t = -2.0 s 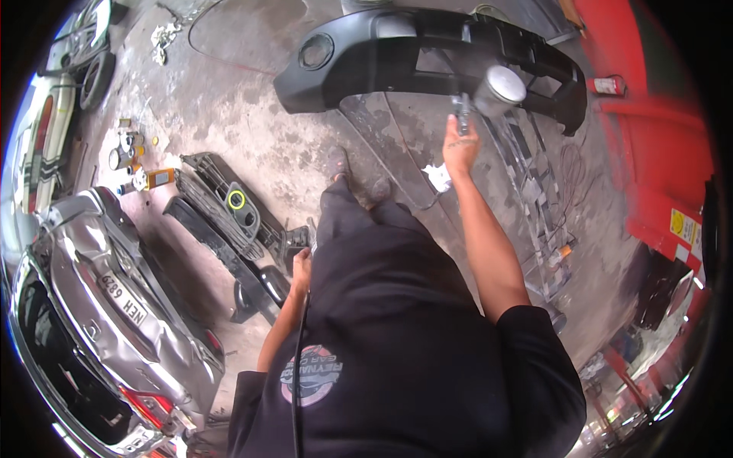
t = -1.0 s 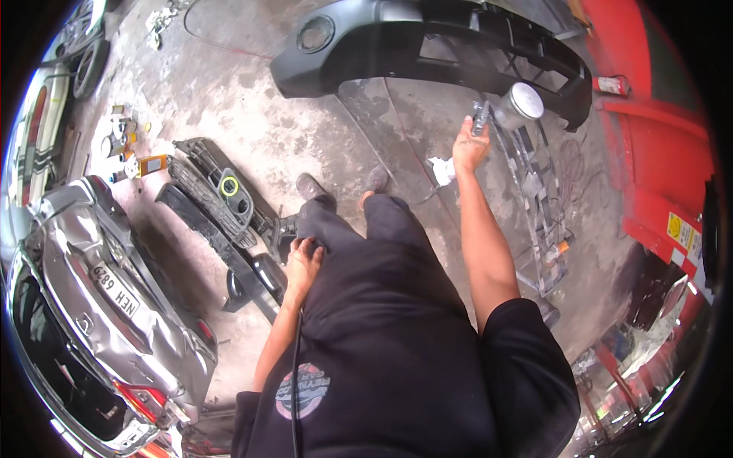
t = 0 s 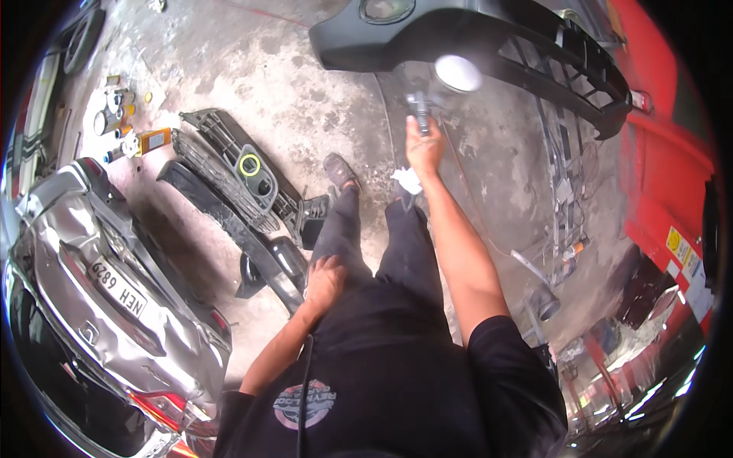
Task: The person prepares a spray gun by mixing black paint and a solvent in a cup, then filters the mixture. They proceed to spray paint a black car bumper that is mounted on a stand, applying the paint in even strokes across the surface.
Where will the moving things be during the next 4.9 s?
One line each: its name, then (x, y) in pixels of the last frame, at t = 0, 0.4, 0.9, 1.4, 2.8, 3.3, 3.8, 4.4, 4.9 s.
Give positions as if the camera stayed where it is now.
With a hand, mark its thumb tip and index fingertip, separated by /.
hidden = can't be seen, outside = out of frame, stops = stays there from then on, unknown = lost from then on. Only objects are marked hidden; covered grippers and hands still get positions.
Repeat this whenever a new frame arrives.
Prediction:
silver spray gun with paint cup: (441, 95) (461, 97) (588, 156) (542, 110) (643, 162) (631, 124) (661, 148) (622, 80) (641, 158)
air hose with white rag: (404, 208) (434, 205) (501, 198) (492, 215) (569, 184) (598, 188) (603, 182) (605, 162) (587, 195)
left hand: (343, 278)/(345, 271) (376, 287)/(374, 273) (385, 283)/(383, 271) (378, 278)/(377, 270) (379, 185)/(379, 183) (421, 167)/(424, 170) (430, 173)/(433, 174) (454, 169)/(445, 170) (427, 172)/(428, 170)
right hand: (410, 118)/(416, 121) (431, 122)/(438, 121) (562, 145)/(561, 152) (523, 133)/(521, 134) (628, 153)/(624, 157) (622, 137)/(613, 136) (647, 140)/(644, 143) (618, 112)/(608, 101) (625, 152)/(624, 156)

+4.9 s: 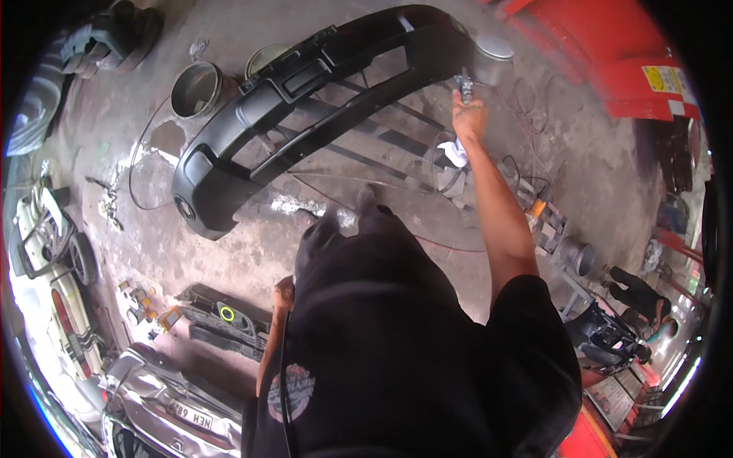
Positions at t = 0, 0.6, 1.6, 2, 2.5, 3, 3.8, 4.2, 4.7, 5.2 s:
silver spray gun with paint cup: (483, 69) (392, 128) (383, 146) (475, 119) (320, 186) (387, 152) (235, 219) (213, 204) (233, 248) (203, 254)
air hose with white rag: (441, 191) (380, 212) (376, 202) (406, 203) (343, 249) (368, 257) (327, 288) (312, 267) (312, 286) (277, 300)
left hand: (287, 284)/(293, 278) (297, 285)/(298, 277) (303, 289)/(300, 283) (309, 299)/(306, 293) (301, 305)/(306, 303) (297, 323)/(300, 317) (320, 336)/(321, 330) (330, 339)/(326, 334) (335, 350)/(324, 346) (328, 345)/(313, 338)
right hand: (451, 91)/(462, 93) (387, 165)/(393, 157) (382, 181)/(383, 170) (447, 131)/(454, 134) (327, 221)/(333, 213) (362, 182)/(375, 180) (255, 248)/(257, 229) (233, 234)/(235, 222) (251, 268)/(253, 255) (219, 272)/(222, 263)

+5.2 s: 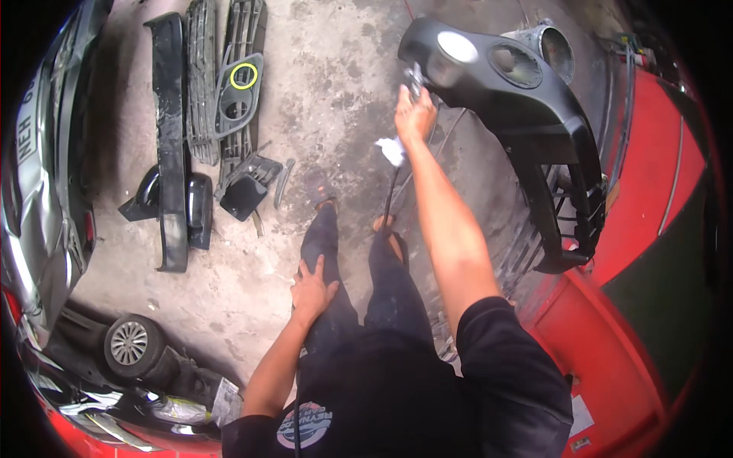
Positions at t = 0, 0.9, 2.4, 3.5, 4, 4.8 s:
silver spray gun with paint cup: (439, 64) (413, 67) (595, 169) (612, 118) (466, 15) (640, 145)
air hose with white rag: (389, 200) (374, 191) (443, 239) (438, 184) (390, 128) (485, 203)
left hand: (336, 285)/(320, 256) (329, 280)/(315, 249) (322, 232)/(314, 204) (262, 163)/(266, 134) (256, 172)/(260, 141) (261, 164)/(267, 138)
right hand: (404, 88)/(413, 91) (382, 89)/(393, 90) (556, 161)/(555, 166) (566, 104)/(569, 119) (433, 28)/(442, 39) (601, 126)/(603, 146)

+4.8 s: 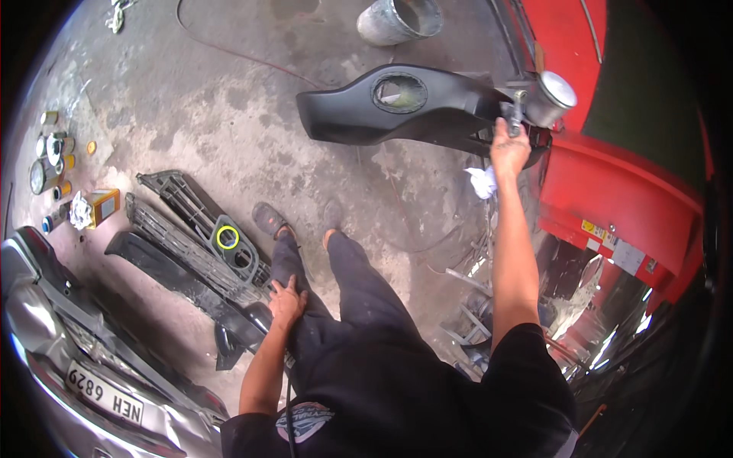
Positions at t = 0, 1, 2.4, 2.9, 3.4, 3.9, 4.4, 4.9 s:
silver spray gun with paint cup: (537, 106) (322, 116) (347, 142) (488, 181) (318, 156) (394, 171) (498, 185) (480, 169)
air hose with white rag: (441, 240) (351, 239) (375, 258) (404, 270) (362, 246) (382, 261) (444, 264) (443, 253)
left hand: (306, 294)/(292, 275) (307, 300)/(290, 279) (321, 305)/(307, 289) (325, 302)/(309, 287) (326, 307)/(311, 292) (320, 308)/(308, 291) (323, 307)/(312, 291) (360, 277)/(349, 269)
right hand: (496, 119)/(505, 126) (312, 150)/(320, 145) (338, 177)/(345, 168) (449, 193)/(452, 194) (318, 189)/(324, 180) (374, 196)/(378, 195) (478, 194)/(476, 196) (466, 196)/(464, 187)

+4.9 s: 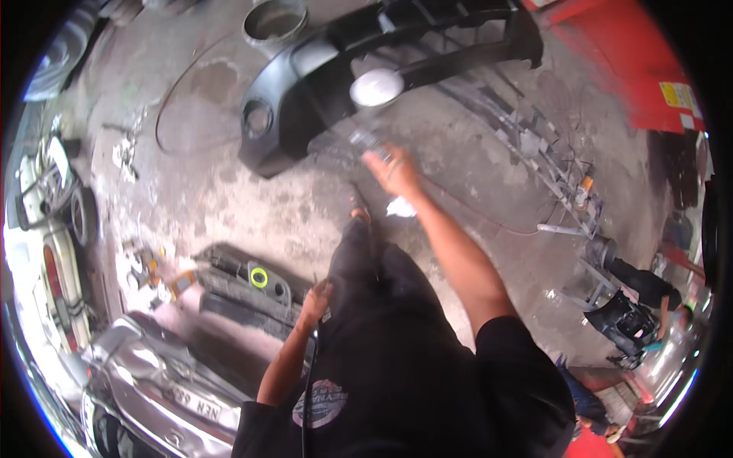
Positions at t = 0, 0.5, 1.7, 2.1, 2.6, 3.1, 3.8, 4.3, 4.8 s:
silver spray gun with paint cup: (373, 111) (515, 49) (555, 23) (581, 27) outside (559, 2) (565, 7) (582, 60) (579, 45)
air hose with white rag: (384, 235) (472, 183) (548, 120) (564, 119) (563, 123) (574, 106) (578, 113) (577, 121) (587, 115)
left hand: (330, 285)/(328, 278) (319, 259)/(322, 256) (495, 146)/(489, 123) (525, 151)/(521, 144) (494, 159)/(492, 157) (529, 149)/(527, 142) (526, 160)/(523, 156) (549, 149)/(546, 143) (557, 152)/(553, 145)
right hand: (367, 155)/(379, 142) (476, 67)/(487, 74) (550, 38)/(547, 45) (571, 34)/(572, 44) (551, 12)/(549, 21) (554, 12)/(553, 18) (565, 17)/(561, 25) (570, 59)/(573, 69) (578, 47)/(574, 53)

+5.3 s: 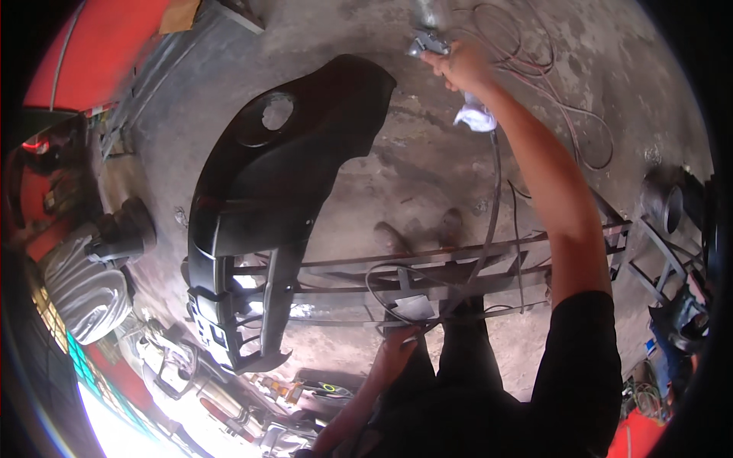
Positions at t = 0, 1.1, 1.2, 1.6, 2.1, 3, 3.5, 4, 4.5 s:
silver spray gun with paint cup: (429, 31) (467, 69) (485, 72) (443, 114) (489, 92) (456, 112) (330, 196) (444, 157) (354, 211)
air hose with white rag: (490, 235) (510, 313) (508, 309) (508, 312) (501, 309) (498, 314) (480, 352) (487, 348) (472, 376)
left hand: (413, 343)/(414, 328) (459, 170)/(460, 160) (475, 182)/(481, 174) (472, 219)/(474, 203) (479, 194)/(483, 187) (460, 346)/(460, 331) (428, 359)/(428, 357) (413, 378)/(415, 375) (418, 373)/(420, 372)
right hand: (419, 54)/(440, 66) (455, 112)/(460, 120) (463, 107)/(469, 112) (441, 161)/(446, 168) (462, 126)/(468, 134) (435, 155)/(441, 158) (348, 259)/(355, 244) (417, 194)/(423, 195) (354, 268)/(354, 246)

